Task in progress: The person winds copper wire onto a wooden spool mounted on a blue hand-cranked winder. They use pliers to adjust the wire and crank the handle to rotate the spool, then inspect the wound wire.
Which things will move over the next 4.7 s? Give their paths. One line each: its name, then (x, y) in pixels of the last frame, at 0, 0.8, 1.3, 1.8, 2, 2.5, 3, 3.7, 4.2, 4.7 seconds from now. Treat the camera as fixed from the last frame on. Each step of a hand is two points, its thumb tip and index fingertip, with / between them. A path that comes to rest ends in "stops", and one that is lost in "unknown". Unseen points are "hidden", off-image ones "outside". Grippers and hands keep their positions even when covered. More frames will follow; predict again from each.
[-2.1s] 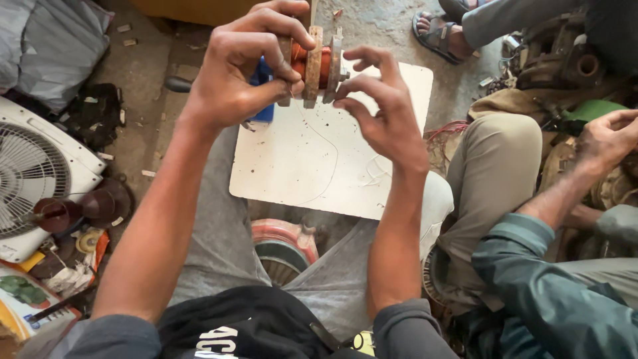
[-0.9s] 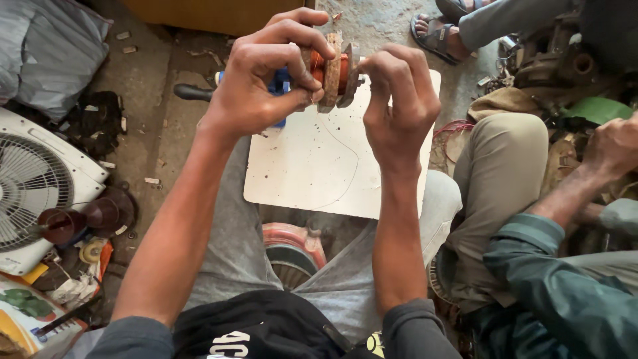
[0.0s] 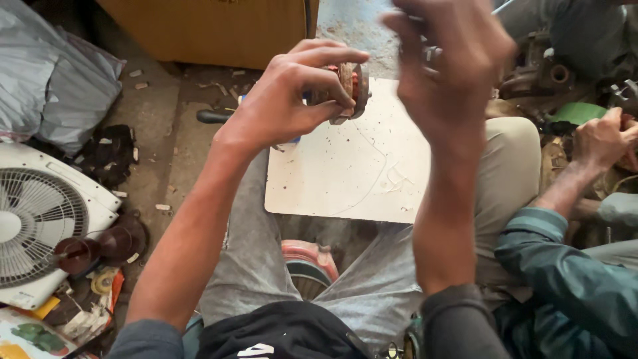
wooden spool with copper windings: (345, 90) (334, 91) (332, 87) (330, 91) stops
thin strand of wire: (383, 157) (347, 110) (349, 161) (340, 120) (341, 119) (375, 149) hidden hidden hidden hidden
left hand: (340, 109)/(346, 101) (327, 84)/(314, 68) (318, 75)/(311, 69) (312, 121)/(303, 127) (328, 134)/(322, 142) (344, 169)/(330, 141) (343, 75)/(346, 58) (347, 87)/(320, 87) (346, 93)/(349, 83) (333, 85)/(332, 74)
right hand: (401, 23)/(406, 14) (360, 111)/(369, 142) (390, 75)/(386, 104) (382, 34)/(392, 66) (358, 19)/(359, 42) (359, 55)/(359, 61) (356, 133)/(348, 113) (344, 114)/(351, 109) (322, 119)/(329, 100) (333, 138)/(333, 109)

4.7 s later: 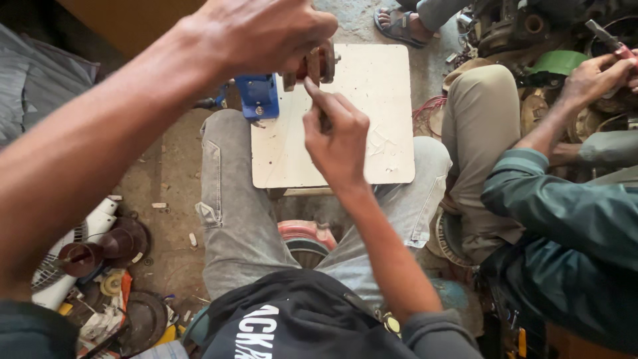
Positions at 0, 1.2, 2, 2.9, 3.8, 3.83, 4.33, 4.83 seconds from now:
wooden spool with copper windings: (311, 66) (311, 66) (325, 52) (309, 53) stops
thin strand of wire: hidden hidden hidden hidden (311, 81) (311, 79) (312, 93) (310, 110)
left hand: (307, 52)/(305, 41) (312, 106)/(306, 117) (312, 49)/(304, 53) (316, 132)/(317, 129) (314, 93)/(314, 91) (313, 91)/(312, 89) (294, 109)/(294, 111) (305, 142)/(305, 140)
right hand: (317, 107)/(311, 77) (380, 24)/outside (311, 83)/(320, 65) outside (306, 83)/(313, 69) (306, 83)/(314, 70) (336, 69)/(333, 57) outside

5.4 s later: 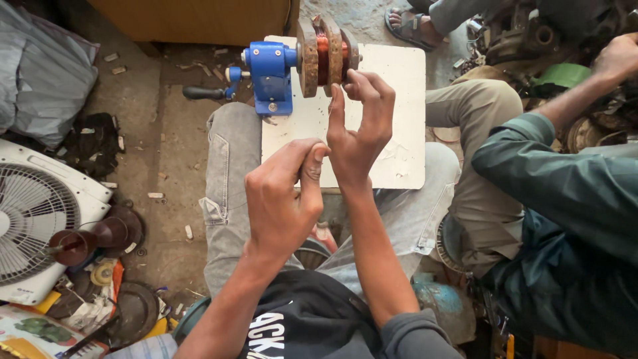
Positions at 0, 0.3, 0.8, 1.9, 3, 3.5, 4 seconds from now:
wooden spool with copper windings: (327, 56) (325, 53) (336, 67) stops
thin strand of wire: (328, 125) (330, 118) (324, 108) (324, 122) hidden hidden hidden
left hand: (321, 149)/(320, 147) (324, 141)/(324, 139) (311, 126)/(310, 129) (317, 145)/(318, 145) (295, 156)/(292, 151) (320, 175)/(319, 169) (298, 170)/(296, 155)
right hand: (337, 89)/(351, 73) (322, 92)/(330, 78) (351, 89)/(353, 77) (463, 128)/(460, 114) (324, 145)/(315, 123) (390, 154)/(392, 138) (378, 123)/(377, 109)

